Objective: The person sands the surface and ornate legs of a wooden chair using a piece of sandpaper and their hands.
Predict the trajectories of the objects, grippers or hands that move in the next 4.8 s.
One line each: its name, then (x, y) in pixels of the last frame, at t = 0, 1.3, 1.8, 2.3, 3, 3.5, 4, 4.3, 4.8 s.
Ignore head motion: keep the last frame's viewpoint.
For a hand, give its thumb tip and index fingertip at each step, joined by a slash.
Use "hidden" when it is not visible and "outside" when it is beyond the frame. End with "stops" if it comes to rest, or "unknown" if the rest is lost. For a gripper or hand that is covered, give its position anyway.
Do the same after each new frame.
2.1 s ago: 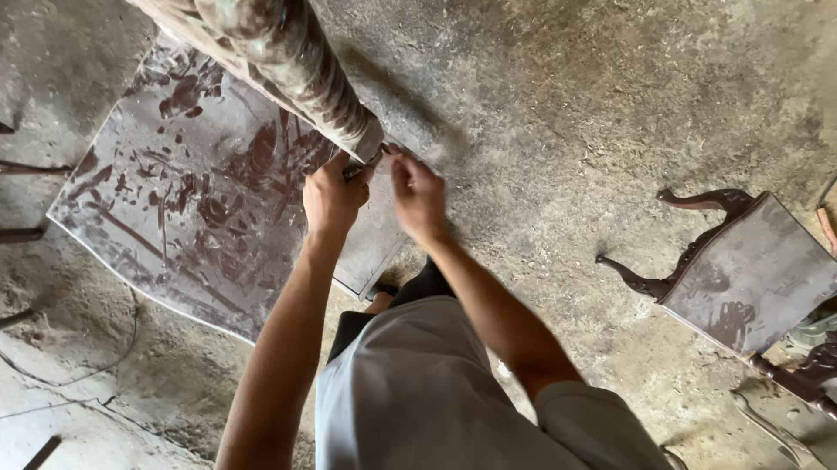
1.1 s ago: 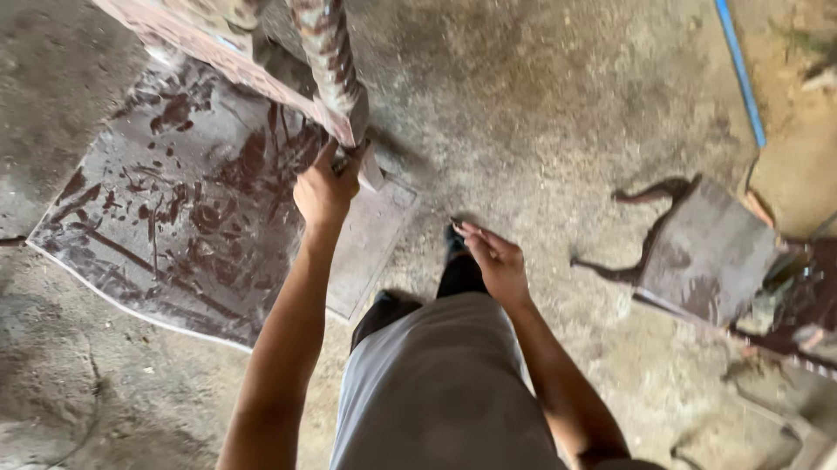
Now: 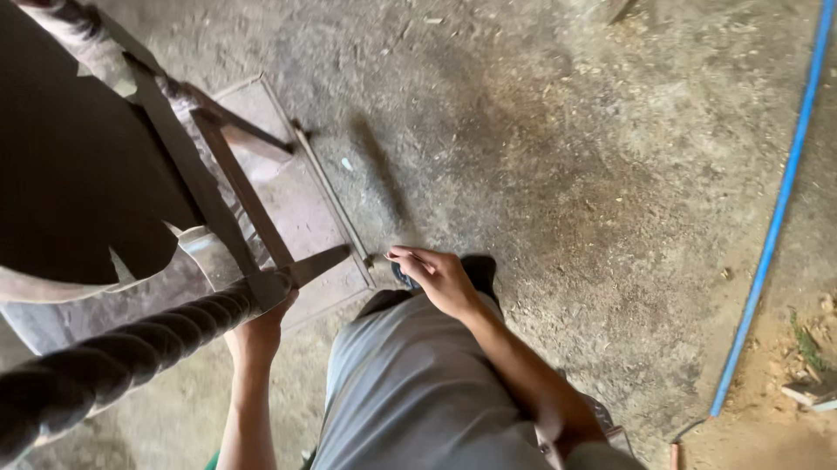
small folded reddish-brown sandpaper: (391, 256) (292, 262) (290, 253) (329, 248) (316, 245) (317, 261) (267, 254) (271, 257) (278, 261)
dark crumpled sandpaper wad: hidden hidden hidden (332, 295) (306, 285) (305, 302) (284, 307) stops
left hand: (296, 292)/(278, 272) (274, 274)/(263, 289) (276, 276)/(275, 287) (330, 275)/(330, 275) (308, 259)/(313, 264) (302, 281)/(311, 284) (282, 278)/(280, 288) (283, 278)/(268, 288) (275, 276)/(270, 286)
right hand: (407, 256)/(396, 245) (298, 257)/(294, 261) (305, 245)/(303, 248) (328, 234)/(326, 241) (316, 254)/(311, 259) (311, 268)/(312, 270) (270, 254)/(275, 255) (277, 255)/(287, 259) (275, 258)/(286, 261)

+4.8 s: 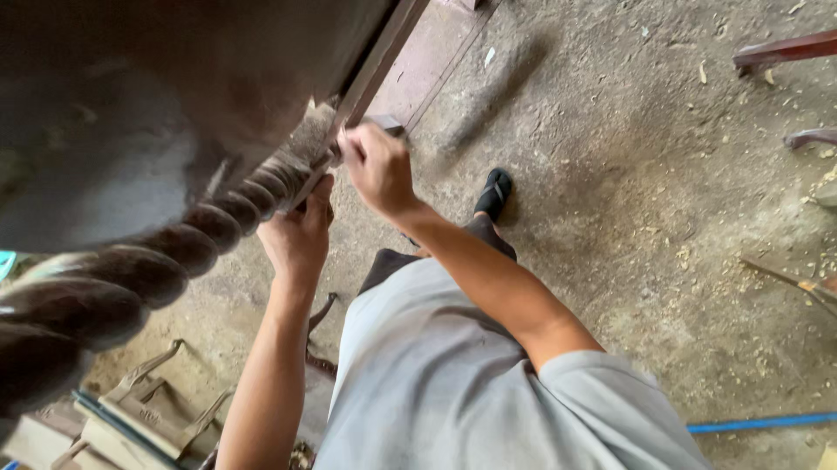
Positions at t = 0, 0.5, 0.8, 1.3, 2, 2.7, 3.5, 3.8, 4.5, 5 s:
small folded reddish-brown sandpaper: (341, 138) (343, 145) hidden hidden hidden (344, 137) (341, 176) (343, 170) (434, 164) (476, 157)
dark crumpled sandpaper wad: (299, 206) hidden hidden hidden hidden hidden hidden hidden (324, 191) (326, 186)
left hand: (324, 176)/(310, 174) (334, 171)/(326, 182) (327, 171)/(316, 180) (322, 171)/(313, 175) (320, 177)/(308, 173) (330, 169)/(324, 161) (325, 170)/(325, 185) (326, 169)/(324, 181) (351, 168)/(335, 167) (334, 159)/(327, 154)
right hand: (343, 133)/(347, 147) (353, 138)/(354, 136) (340, 137)/(345, 138) (350, 120)/(359, 138) (359, 127)/(363, 138) (360, 139)/(356, 136) (342, 184)/(341, 182) (342, 175)/(342, 175) (435, 169)/(430, 172) (464, 168)/(464, 169)

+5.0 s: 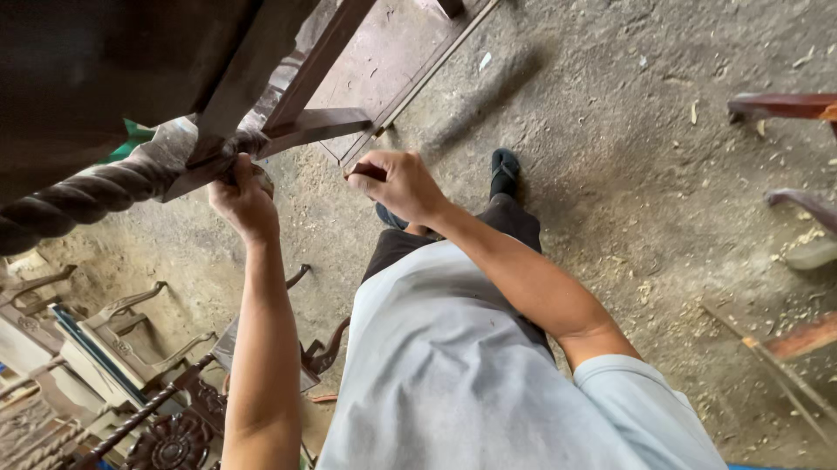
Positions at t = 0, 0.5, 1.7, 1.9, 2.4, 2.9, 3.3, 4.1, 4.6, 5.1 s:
small folded reddish-brown sandpaper: (366, 171) (334, 182) (279, 119) (273, 123) (271, 126) (269, 119) hidden hidden hidden hidden
dark crumpled sandpaper wad: (230, 174) (221, 190) hidden hidden hidden hidden hidden hidden hidden hidden
left hand: (240, 151)/(236, 145) (226, 169)/(235, 170) (245, 155)/(215, 144) (249, 158)/(209, 136) (242, 160)/(204, 140) (245, 159)/(206, 138) (245, 154)/(210, 145) (235, 154)/(196, 141) (242, 160)/(214, 142) (238, 156)/(206, 138)
right hand: (349, 180)/(356, 180) (318, 189)/(332, 193) (271, 115)/(285, 134) (270, 121)/(281, 141) (270, 127)/(276, 133) (262, 119)/(275, 132) (261, 101)/(285, 119) (300, 98)/(320, 117) (305, 108)/(311, 123) (274, 103)/(295, 113)

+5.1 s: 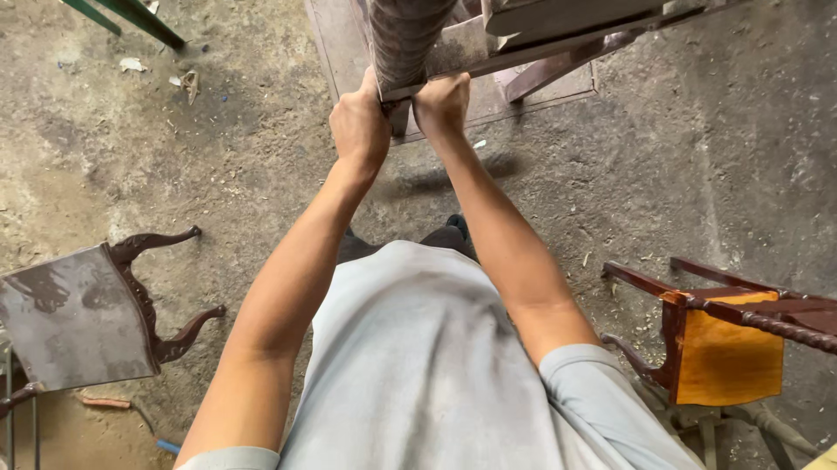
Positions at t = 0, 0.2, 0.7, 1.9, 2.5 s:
right hand: (419, 72)/(431, 92) (425, 67)/(428, 85) (425, 82)/(426, 103) (439, 83)/(435, 95) (433, 91)/(431, 112)

